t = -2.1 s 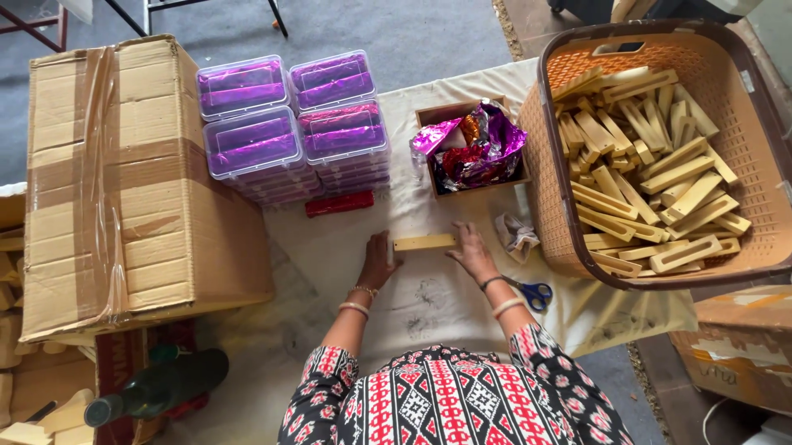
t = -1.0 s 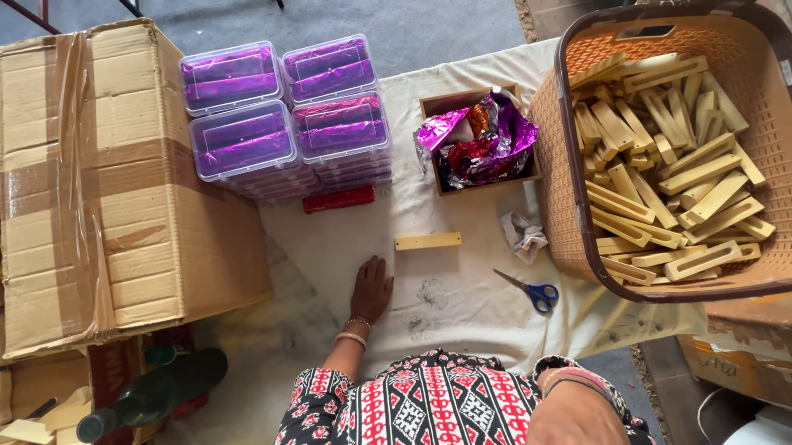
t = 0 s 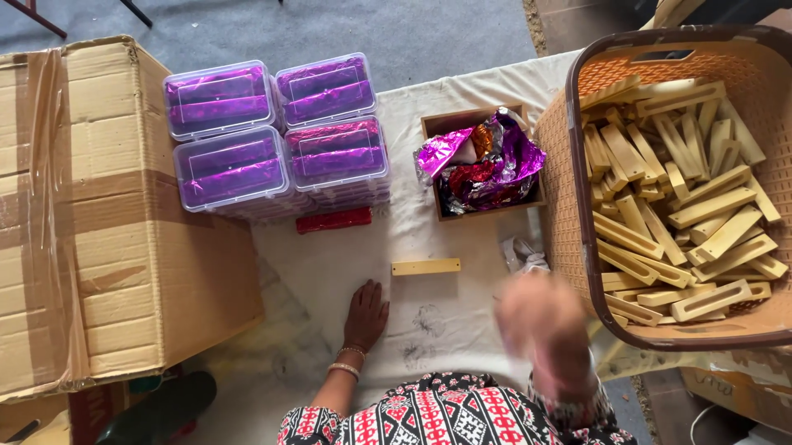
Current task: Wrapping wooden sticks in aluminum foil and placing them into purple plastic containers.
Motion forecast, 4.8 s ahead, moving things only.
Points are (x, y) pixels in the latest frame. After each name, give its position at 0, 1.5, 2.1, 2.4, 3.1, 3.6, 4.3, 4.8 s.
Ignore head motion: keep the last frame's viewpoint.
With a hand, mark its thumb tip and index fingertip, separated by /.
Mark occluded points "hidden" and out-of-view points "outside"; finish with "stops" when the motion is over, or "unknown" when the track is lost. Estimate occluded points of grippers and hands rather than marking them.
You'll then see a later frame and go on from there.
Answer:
red and silver foil sheet: (469, 177) (448, 180) (424, 222) (427, 245) (395, 311) (394, 338) (422, 339) (411, 342)
left hand: (387, 305)/(379, 285) (432, 198)/(431, 194) (383, 237)/(381, 231) (367, 250)/(367, 248) (384, 268)/(376, 269) (382, 287)/(376, 286) (411, 333)/(410, 316) (426, 355)/(428, 323)
right hand: (506, 248)/(504, 249) (473, 203)/(475, 176) (492, 185)/(488, 178) (505, 196)/(506, 186) (398, 334)/(398, 287) (400, 324)/(403, 291) (425, 297)/(419, 296) (440, 291)/(438, 269)

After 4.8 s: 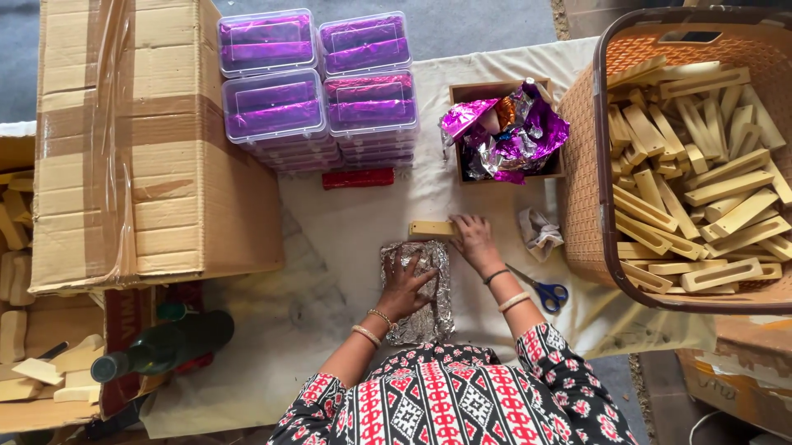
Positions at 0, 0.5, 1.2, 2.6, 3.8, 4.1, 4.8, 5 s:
wooden stick with two holes: (441, 229) (421, 227) (411, 250) (413, 229) (417, 229) (419, 234) (412, 236) (412, 237)
red and silver foil sheet: (418, 290) (416, 289) (420, 288) (418, 261) stops
left hand: (433, 301)/(436, 271) (432, 295)/(435, 263) (387, 251)/(381, 236) (396, 216)/(391, 212) (400, 239)/(390, 219) (396, 245)/(394, 225) stops
right hand: (451, 238)/(450, 216) (431, 245)/(432, 227) (424, 264)/(421, 239) (428, 238)/(423, 217) (439, 237)/(443, 219) (441, 243)/(440, 223) (424, 233)/(427, 211) (426, 228)/(426, 225)

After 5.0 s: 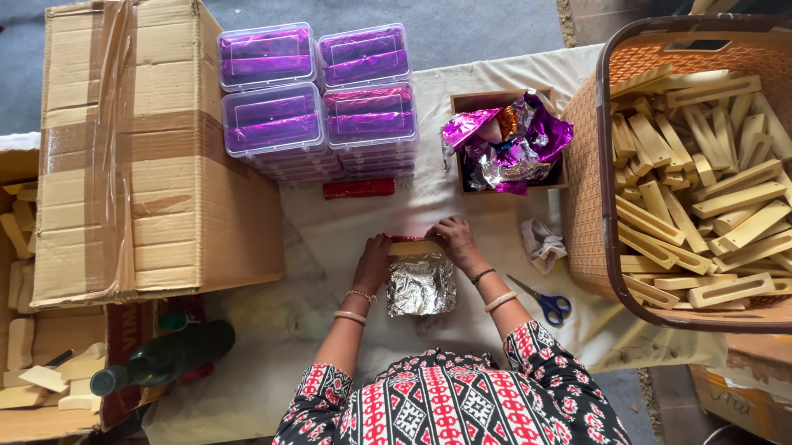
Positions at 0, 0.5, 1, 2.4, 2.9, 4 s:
left hand: (393, 258)/(393, 240) (394, 257)/(392, 242) (390, 267)/(393, 247) (393, 271)/(395, 269) (401, 265)/(397, 259) (393, 264)/(399, 252)
right hand: (429, 240)/(429, 237) (434, 252)/(430, 249) (436, 233)/(431, 228) (442, 264)/(435, 258) (447, 264)/(439, 256) (442, 252)/(440, 236)

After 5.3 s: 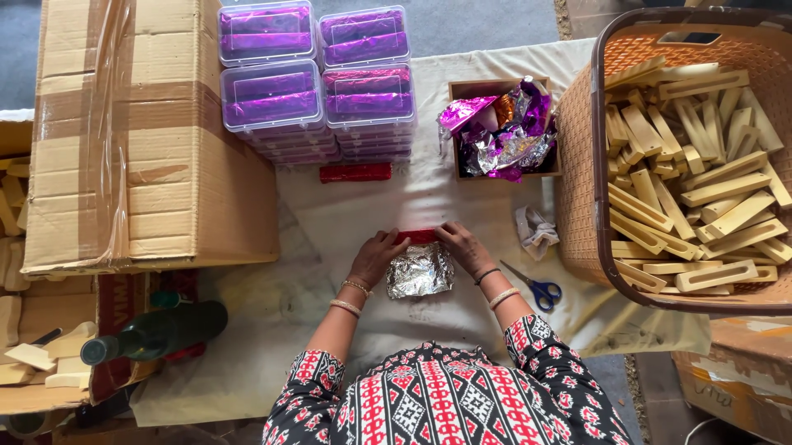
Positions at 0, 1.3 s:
right hand: (440, 242)/(437, 231) (437, 260)/(429, 248)

